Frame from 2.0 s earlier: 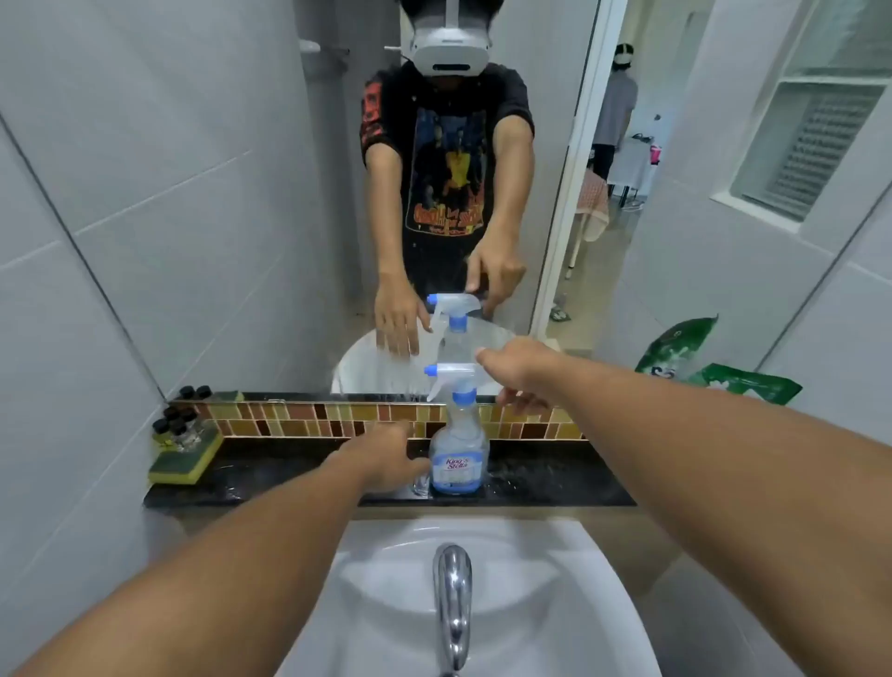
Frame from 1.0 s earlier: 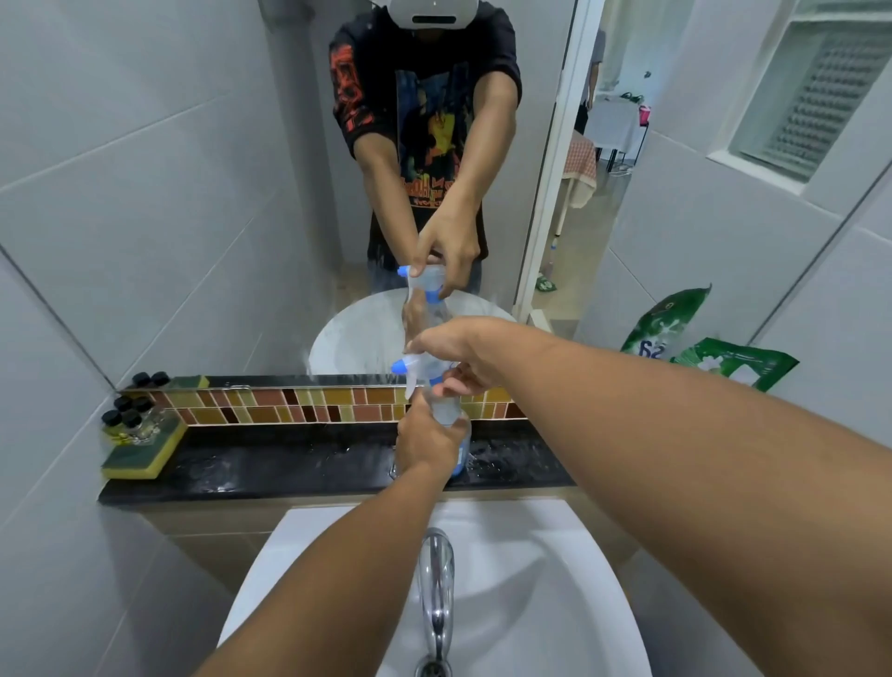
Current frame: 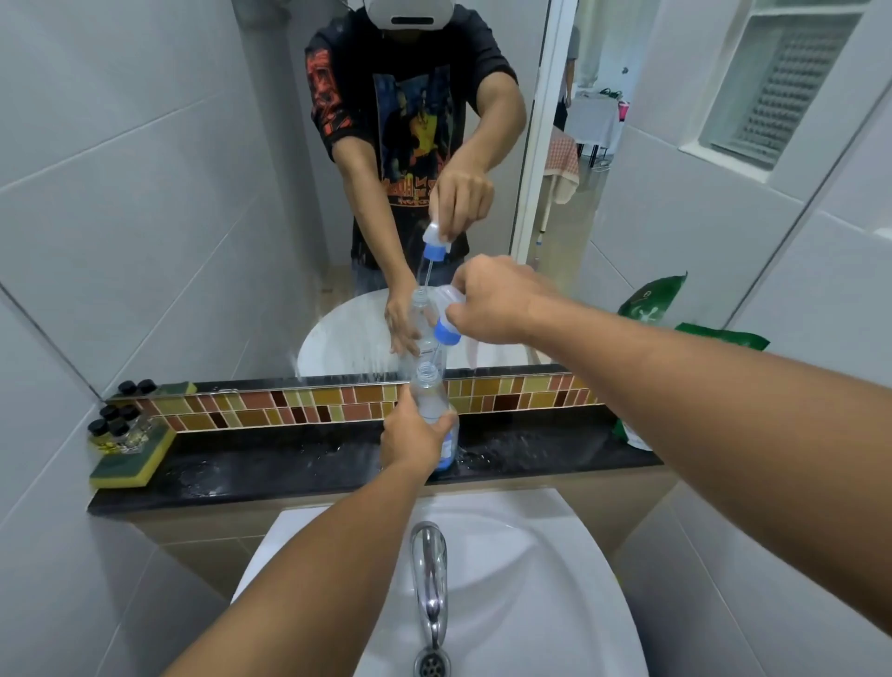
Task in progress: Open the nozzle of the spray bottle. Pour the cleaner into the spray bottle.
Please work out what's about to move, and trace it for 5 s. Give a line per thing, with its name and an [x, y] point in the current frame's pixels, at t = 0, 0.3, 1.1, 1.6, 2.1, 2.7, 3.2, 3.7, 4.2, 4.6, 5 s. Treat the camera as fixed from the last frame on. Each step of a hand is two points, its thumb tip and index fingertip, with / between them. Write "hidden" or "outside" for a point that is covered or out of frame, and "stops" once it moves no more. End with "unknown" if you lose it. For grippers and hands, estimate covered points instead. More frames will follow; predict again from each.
white and blue spray nozzle: [447, 314] [513, 237] [617, 416] [529, 440] [511, 440] [516, 447] stops
left hand: [454, 405]/[421, 391] [456, 406]/[419, 387] [457, 407]/[422, 391] [457, 409]/[422, 390] [457, 409]/[422, 389] [462, 413]/[430, 398] [433, 460]/[380, 451] [514, 480]/[488, 480] [580, 474]/[555, 446] [623, 446]/[589, 423] [650, 425]/[616, 395]
right hand: [449, 305]/[458, 303] [514, 227]/[522, 233] [625, 412]/[617, 418] [533, 437]/[532, 449] [507, 448]/[517, 445] [566, 473]/[577, 463] [609, 472]/[616, 468] [718, 498]/[732, 493] [759, 495]/[781, 484] [716, 452]/[726, 445] [682, 432]/[692, 406]

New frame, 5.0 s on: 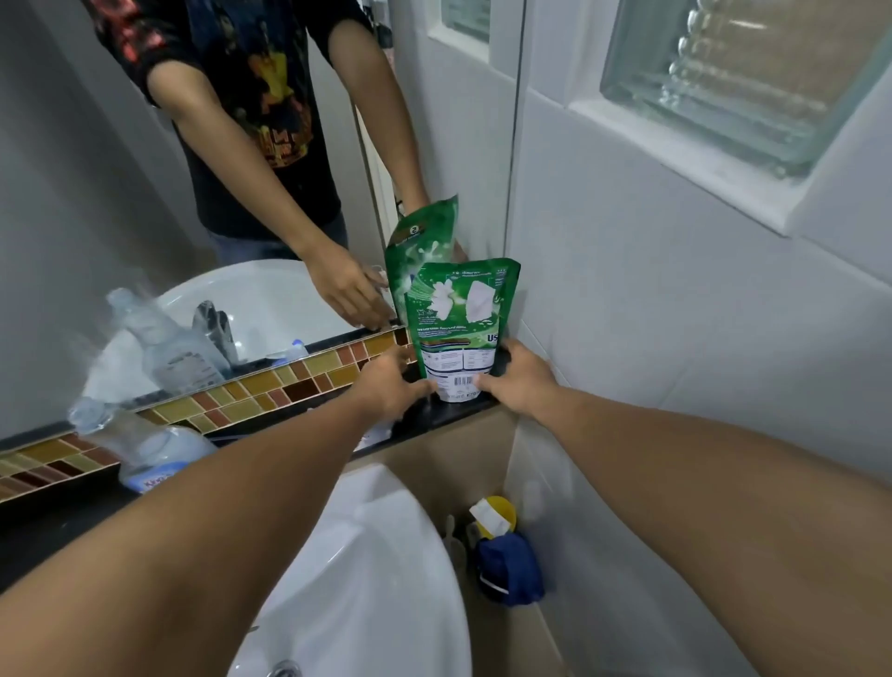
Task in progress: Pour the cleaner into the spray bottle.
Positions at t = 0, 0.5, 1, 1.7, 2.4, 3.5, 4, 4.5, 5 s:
green cleaner refill pouch: [459, 328] [460, 329] [449, 345] [287, 367] [166, 375] [142, 369] [139, 369] [130, 368] [122, 367]
left hand: [437, 383]/[410, 354] [437, 378]/[432, 359] [419, 376]/[419, 373] [270, 401]/[275, 404] [191, 420]/[216, 431] [199, 399]/[253, 412] [194, 393]/[257, 408] [186, 391]/[251, 402] [180, 388]/[246, 397]
right hand: [472, 380]/[489, 346] [467, 382]/[477, 359] [458, 387]/[463, 369] [320, 414]/[323, 385] [223, 414]/[218, 383] [192, 376]/[196, 337] [177, 362]/[171, 332] [165, 351]/[153, 324] [153, 337]/[147, 315]

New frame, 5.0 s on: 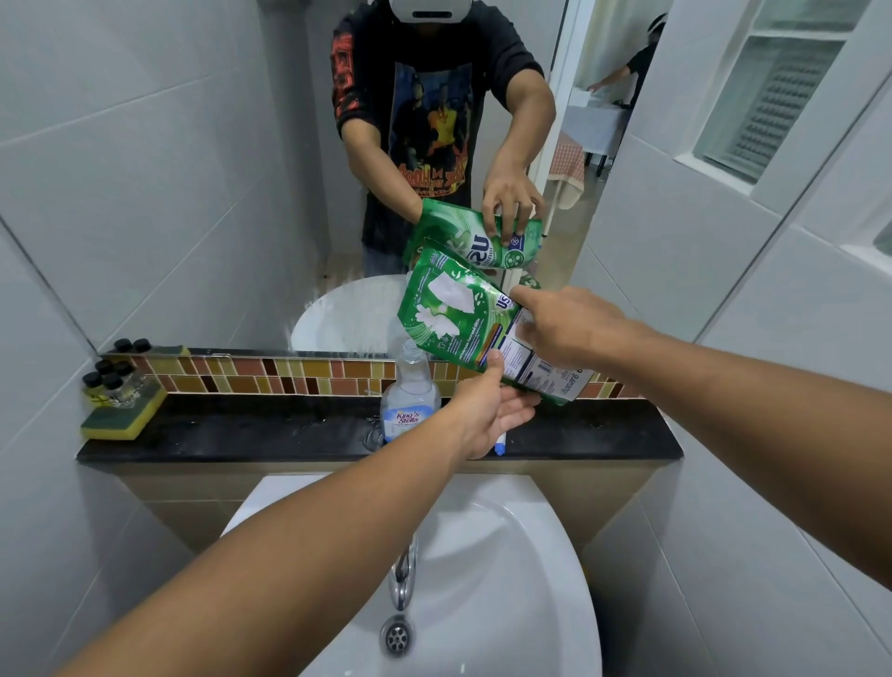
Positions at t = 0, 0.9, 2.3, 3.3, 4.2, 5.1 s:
green cleaner refill pouch: [484, 325] [485, 325] [485, 310] [544, 369] [650, 378] [665, 379]
left hand: [498, 352]/[518, 375] [498, 351]/[516, 373] [500, 337]/[522, 361] [524, 390]/[518, 407] [618, 388]/[609, 391] [583, 426]/[569, 419]
right hand: [523, 312]/[511, 298] [519, 308]/[506, 290] [526, 289]/[507, 270] [571, 400]/[568, 389] [657, 405]/[656, 394] [646, 446]/[659, 445]

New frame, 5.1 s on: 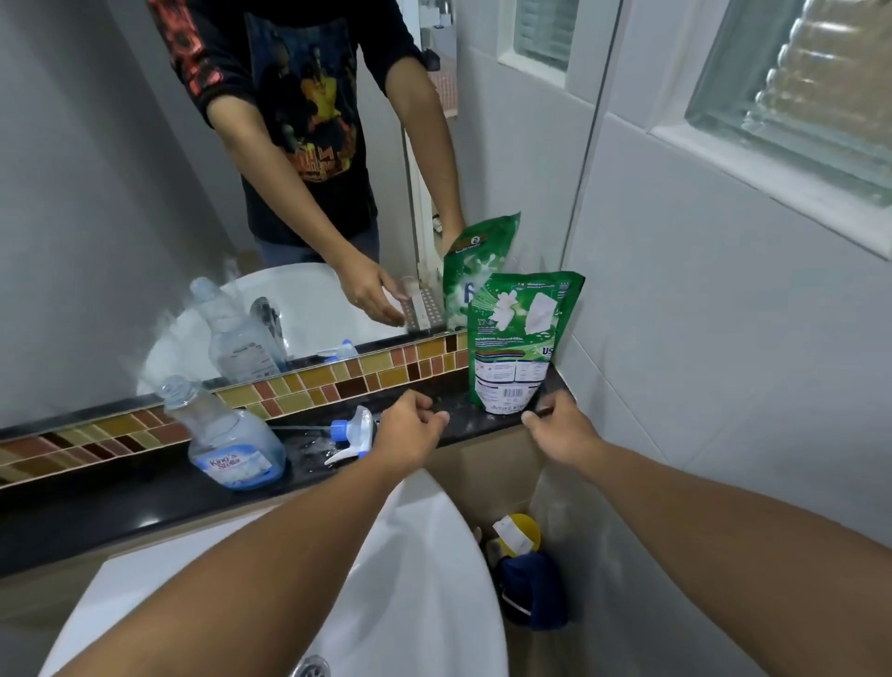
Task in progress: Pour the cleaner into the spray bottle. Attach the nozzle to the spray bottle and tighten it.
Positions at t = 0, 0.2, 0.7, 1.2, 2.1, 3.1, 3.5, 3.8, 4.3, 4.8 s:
white and blue spray nozzle: [355, 433] [355, 433] [355, 433] [355, 433] [350, 433] [394, 380] [399, 374] [389, 358] [314, 236] [121, 247]
left hand: [444, 410]/[431, 405] [387, 447]/[376, 443] [234, 506]/[224, 503] [182, 469]/[159, 458] [232, 418]/[213, 398] [235, 429]/[215, 404] [237, 428]/[216, 408] stops
right hand: [523, 411]/[542, 403] [496, 445]/[512, 435] [359, 457]/[376, 447] [328, 442]/[333, 437] [350, 434]/[355, 416] [392, 382]/[387, 356] [398, 373]/[393, 348] [389, 355]/[384, 332] [366, 267]/[315, 232] [183, 262]/[131, 232]

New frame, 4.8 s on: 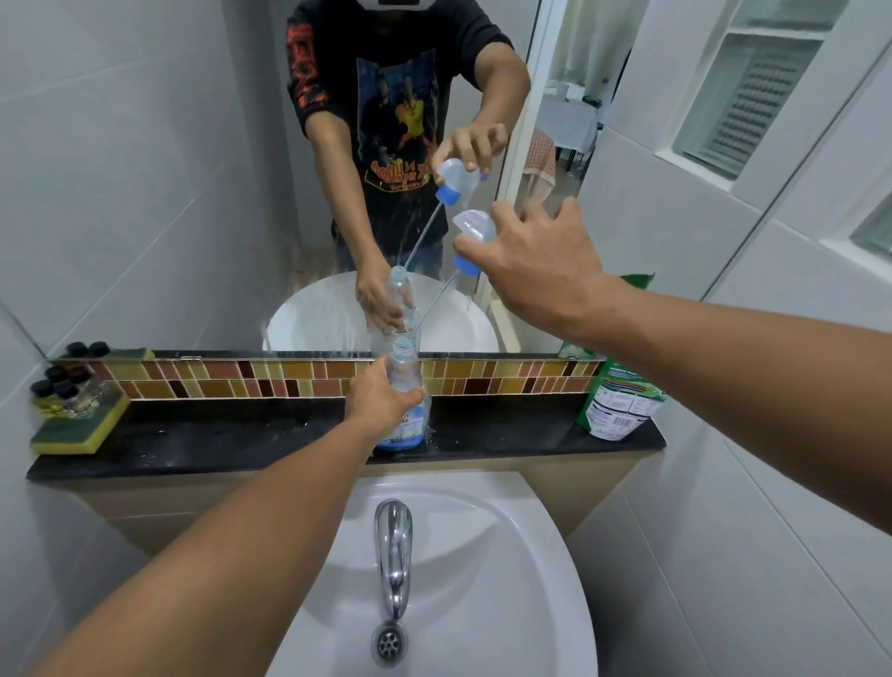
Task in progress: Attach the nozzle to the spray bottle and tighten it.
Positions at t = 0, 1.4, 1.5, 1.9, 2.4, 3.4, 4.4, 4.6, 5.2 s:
white and blue spray nozzle: [472, 237] [410, 329] [410, 331] [395, 336] [395, 323] [397, 327] [397, 341] [389, 333] [394, 332]
right hand: [501, 257]/[471, 228] [440, 310]/[366, 298] [437, 325]/[374, 316] [402, 353]/[396, 332] [394, 340]/[407, 329] [390, 361]/[412, 327] [405, 351]/[393, 326] [388, 355]/[401, 316] [375, 282]/[412, 309]

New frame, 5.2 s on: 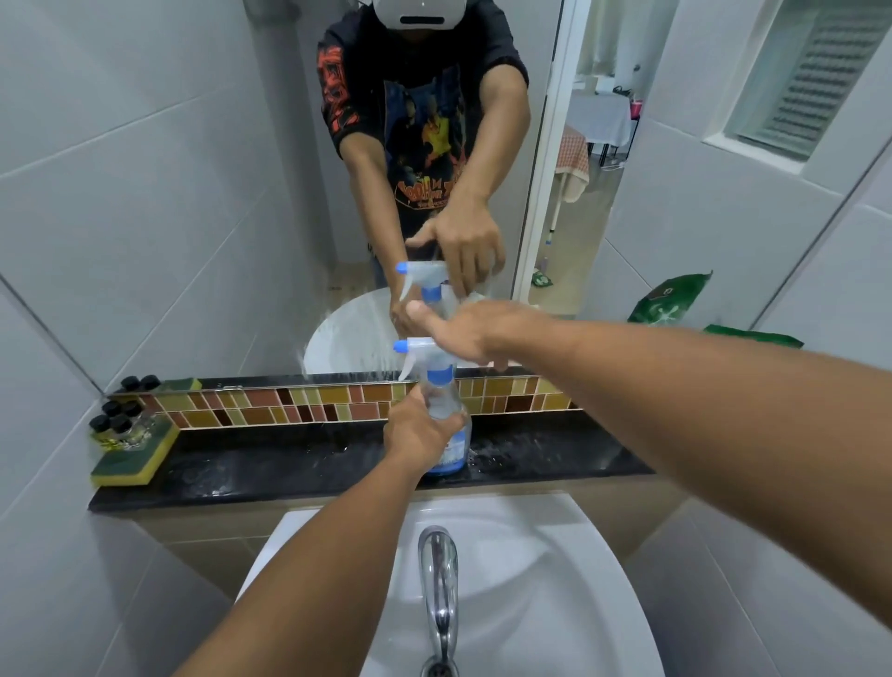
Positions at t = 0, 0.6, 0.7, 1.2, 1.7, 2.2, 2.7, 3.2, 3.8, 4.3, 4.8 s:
white and blue spray nozzle: [429, 356] [441, 357] [438, 358] [434, 364] [428, 359] [427, 357] [426, 357] [427, 359] [440, 358] [433, 359] [400, 347]
clear plastic spray bottle: [446, 427] [447, 430] [447, 429] [448, 428] [448, 427] [449, 428] [449, 429] [447, 430] [447, 429] [439, 429] [408, 424]
left hand: [468, 409]/[440, 395] [466, 408]/[441, 392] [466, 408]/[441, 391] [468, 408]/[440, 397] [468, 406]/[438, 384] [469, 407]/[438, 391] [468, 407]/[436, 391] [468, 407]/[434, 389] [473, 416]/[448, 394] [447, 454]/[431, 410] [407, 449]/[397, 406]
right hand: [406, 306]/[447, 329] [468, 357]/[426, 363] [457, 370]/[429, 358] [439, 378]/[435, 351] [428, 379]/[449, 359] [419, 376]/[442, 360] [419, 376]/[446, 365] [418, 384]/[441, 358] [499, 453]/[506, 418] [458, 450]/[460, 415] [424, 442]/[427, 416]

